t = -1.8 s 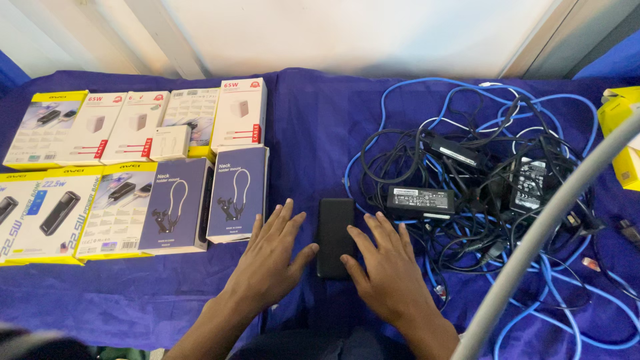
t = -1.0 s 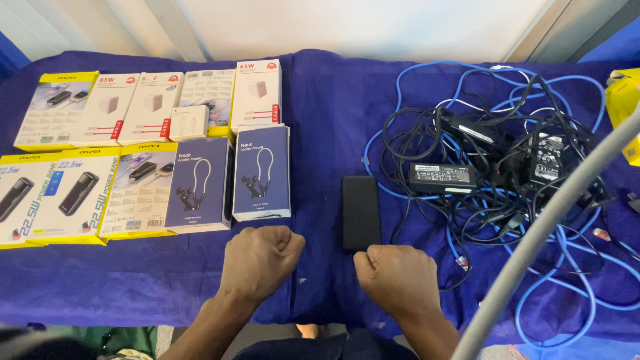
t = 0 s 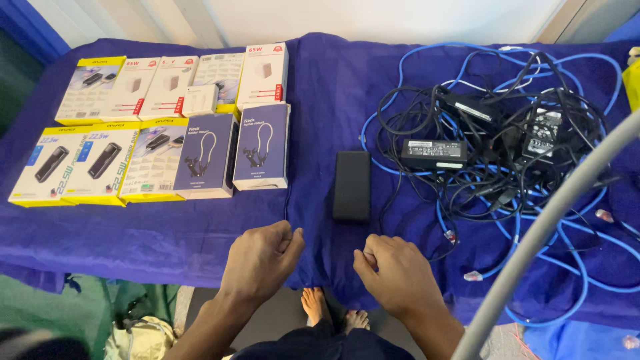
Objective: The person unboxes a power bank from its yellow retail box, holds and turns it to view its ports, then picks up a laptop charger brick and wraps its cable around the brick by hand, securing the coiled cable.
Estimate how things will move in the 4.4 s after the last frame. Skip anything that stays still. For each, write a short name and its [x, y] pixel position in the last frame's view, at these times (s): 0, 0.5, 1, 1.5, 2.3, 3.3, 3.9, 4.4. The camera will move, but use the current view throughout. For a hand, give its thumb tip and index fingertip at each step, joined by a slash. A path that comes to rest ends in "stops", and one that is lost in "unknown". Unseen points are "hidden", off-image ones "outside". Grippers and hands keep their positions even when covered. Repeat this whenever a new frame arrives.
left hand: [301, 231]/[278, 251] [294, 239]/[274, 258] [260, 231]/[250, 210] [205, 190]/[201, 170] [210, 181]/[206, 163] [227, 192]/[207, 154] [225, 190]/[208, 155] [239, 188]/[234, 154]
right hand: [357, 254]/[376, 265] [359, 266]/[380, 278] [328, 255]/[348, 266] [263, 210]/[282, 221] [264, 198]/[280, 170] [262, 196]/[290, 176] [283, 191]/[316, 178] [309, 209]/[342, 201]

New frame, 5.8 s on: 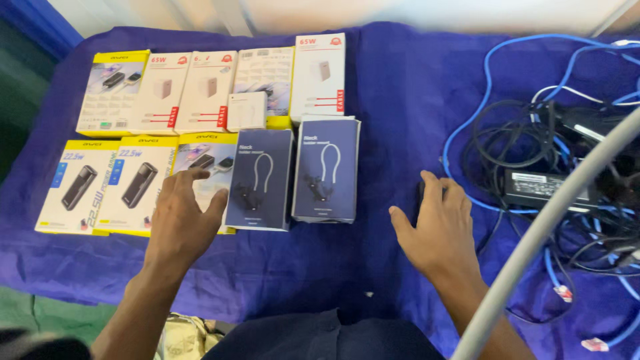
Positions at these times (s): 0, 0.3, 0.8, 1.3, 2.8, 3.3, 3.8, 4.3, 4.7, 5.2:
yellow and white Awei power bank box: [77, 187] [77, 187] [77, 187] [77, 187] [76, 216] [37, 200] [141, 224] [289, 266] [328, 266] [300, 216]
left hand: [224, 192]/[203, 171] [166, 208]/[134, 185] [120, 228]/[82, 213] [105, 255]/[67, 240] [89, 222]/[97, 220] [10, 210]/[41, 206] [121, 240]/[150, 226] [267, 264]/[274, 238] [301, 251]/[303, 226] [283, 203]/[282, 176]
right hand: [393, 211]/[430, 171] [357, 203]/[378, 171] [302, 214]/[317, 183] [264, 258]/[277, 229] [89, 284]/[107, 250] [65, 256]/[122, 219] [156, 262]/[199, 227] [312, 317]/[336, 267] [359, 310]/[375, 260] [332, 254]/[347, 215]

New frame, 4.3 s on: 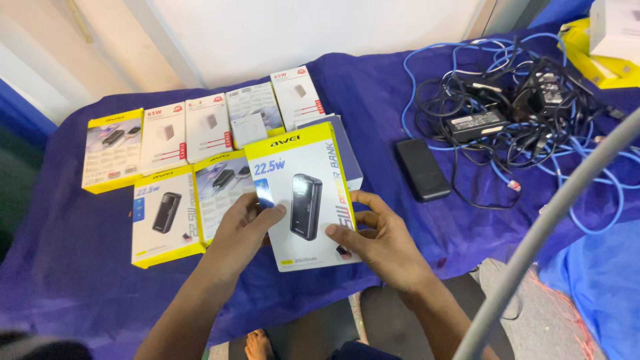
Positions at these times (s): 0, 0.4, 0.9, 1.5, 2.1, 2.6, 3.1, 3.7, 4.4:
yellow and white Awei power bank box: [303, 198] [334, 192] [304, 157] [300, 117] [368, 108] [388, 132] [404, 138] [402, 148] [401, 142]
left hand: [282, 208]/[280, 198] [309, 191]/[303, 182] [291, 146]/[281, 141] [324, 121]/[307, 115] [361, 122]/[362, 112] [348, 106]/[332, 98] [350, 120]/[352, 116] [349, 133]/[349, 118] [348, 117]/[350, 104]
right hand: [331, 230]/[339, 200] [365, 219]/[366, 190] [333, 189]/[337, 166] [301, 162]/[313, 117] [388, 122]/[401, 79] [408, 149]/[403, 128] [425, 151]/[409, 131] [419, 152]/[399, 137] [418, 145]/[401, 133]

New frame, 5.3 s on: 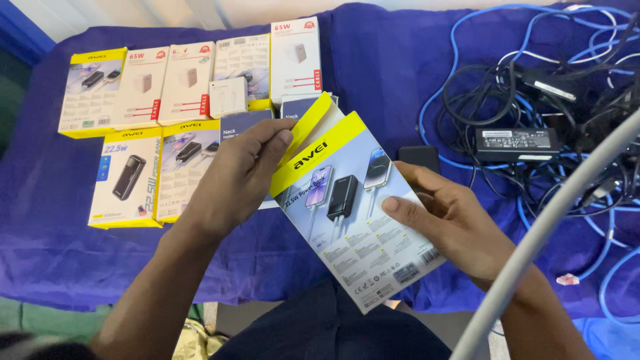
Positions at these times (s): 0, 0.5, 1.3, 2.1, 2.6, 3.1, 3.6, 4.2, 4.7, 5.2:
black power bank: [420, 166] [418, 176] [416, 190] [415, 192] [413, 188] [427, 174] [432, 168] [471, 154] [518, 125] [493, 169]
yellow and white Awei power bank box: [355, 208] [355, 186] [321, 138] [331, 120] [332, 121] [334, 119] [334, 133] [340, 174] [349, 185] [350, 187]
left hand: [288, 138]/[297, 130] [224, 101]/[275, 117] [302, 161]/[298, 121] [310, 144]/[306, 104] [310, 137]/[310, 105] [311, 135]/[309, 104] [309, 149]/[309, 116] [314, 188]/[313, 157] [323, 200]/[320, 168] [330, 200]/[329, 166]
right hand: [387, 205]/[374, 170] [395, 197]/[388, 166] [407, 228]/[425, 180] [394, 219]/[438, 184] [416, 188]/[428, 172] [445, 172]/[434, 164] [438, 177]/[431, 164] [480, 192]/[499, 149] [547, 179]/[504, 154] [521, 188]/[482, 189]

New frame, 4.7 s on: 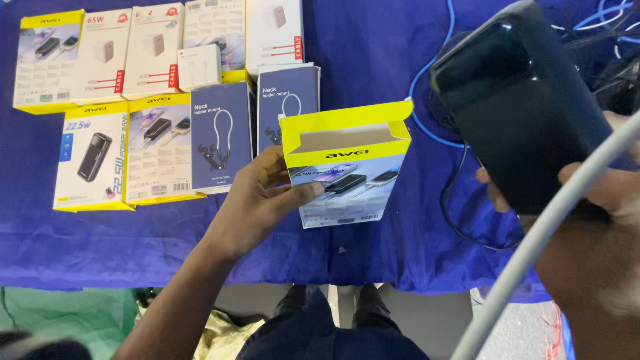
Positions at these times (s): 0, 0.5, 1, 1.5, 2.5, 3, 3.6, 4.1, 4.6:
black power bank: [525, 112] [497, 159] [483, 129] [462, 126] [425, 92] [410, 101] [391, 113] [376, 131] [375, 128]
yellow and white Awei power bank box: [345, 174] [346, 176] [358, 174] [362, 179] [369, 192] [374, 186] [376, 180] [381, 176] [380, 172]
left hand: [318, 189]/[315, 155] [325, 189]/[325, 153] [334, 185]/[326, 138] [335, 186]/[321, 107] [333, 197]/[358, 143] [336, 190]/[338, 152] [334, 176]/[334, 116] [337, 180]/[346, 97] [349, 145]/[358, 106]
right hand: [553, 171]/[509, 143] [526, 180]/[484, 179] [565, 131]/[507, 130] [506, 147]/[478, 137] [397, 144]/[436, 65] [389, 148]/[415, 76] [388, 151]/[411, 100] [382, 169]/[413, 128] [381, 166]/[409, 126]

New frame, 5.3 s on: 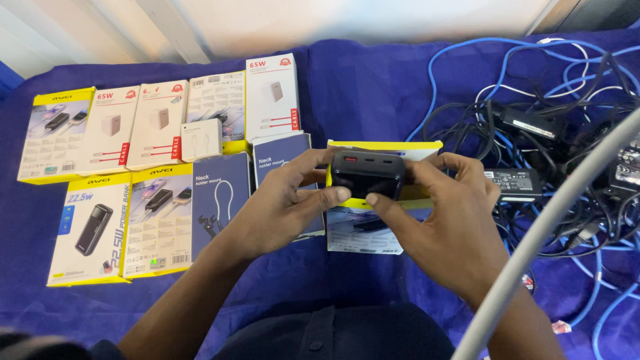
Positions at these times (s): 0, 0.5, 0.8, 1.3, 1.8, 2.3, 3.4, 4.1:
yellow and white Awei power bank box: [372, 218] [370, 217] [370, 216] [371, 216] [369, 209] [369, 205] [373, 225] [364, 254]
left hand: [343, 191]/[350, 157] [345, 198]/[352, 169] [345, 196]/[352, 166] [344, 195]/[348, 166] [345, 198]/[350, 170] [342, 193]/[349, 163] [337, 178]/[337, 138] [342, 199]/[348, 182]
right hand: [374, 209]/[393, 174] [373, 211]/[393, 173] [377, 211]/[393, 174] [374, 210]/[392, 172] [379, 205]/[386, 185] [410, 181]/[421, 156] [402, 179]/[415, 153] [394, 201]/[392, 186]

